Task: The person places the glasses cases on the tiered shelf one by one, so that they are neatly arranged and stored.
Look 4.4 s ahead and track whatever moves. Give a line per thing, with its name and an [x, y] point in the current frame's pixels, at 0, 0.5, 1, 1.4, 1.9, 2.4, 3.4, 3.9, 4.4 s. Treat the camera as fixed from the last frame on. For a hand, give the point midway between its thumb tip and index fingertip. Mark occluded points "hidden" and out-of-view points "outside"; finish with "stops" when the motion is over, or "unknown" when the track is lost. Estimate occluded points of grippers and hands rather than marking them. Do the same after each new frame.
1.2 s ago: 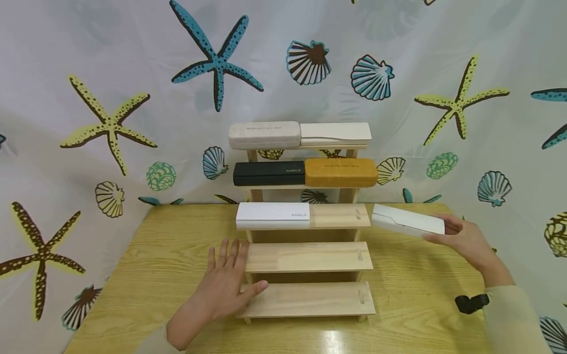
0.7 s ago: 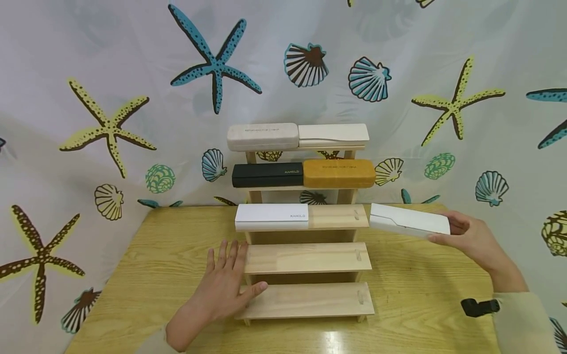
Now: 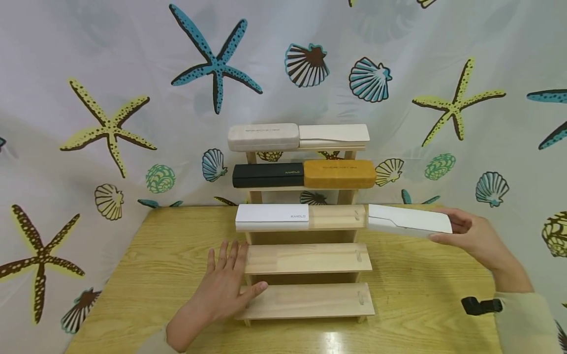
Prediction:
white glasses case with a curved flap: [409, 221] [387, 222] [369, 222] [360, 221] [355, 220] [350, 220] [346, 220] stops
right hand: [402, 219] [379, 218] [363, 218] [356, 216] [351, 216] [348, 215] stops

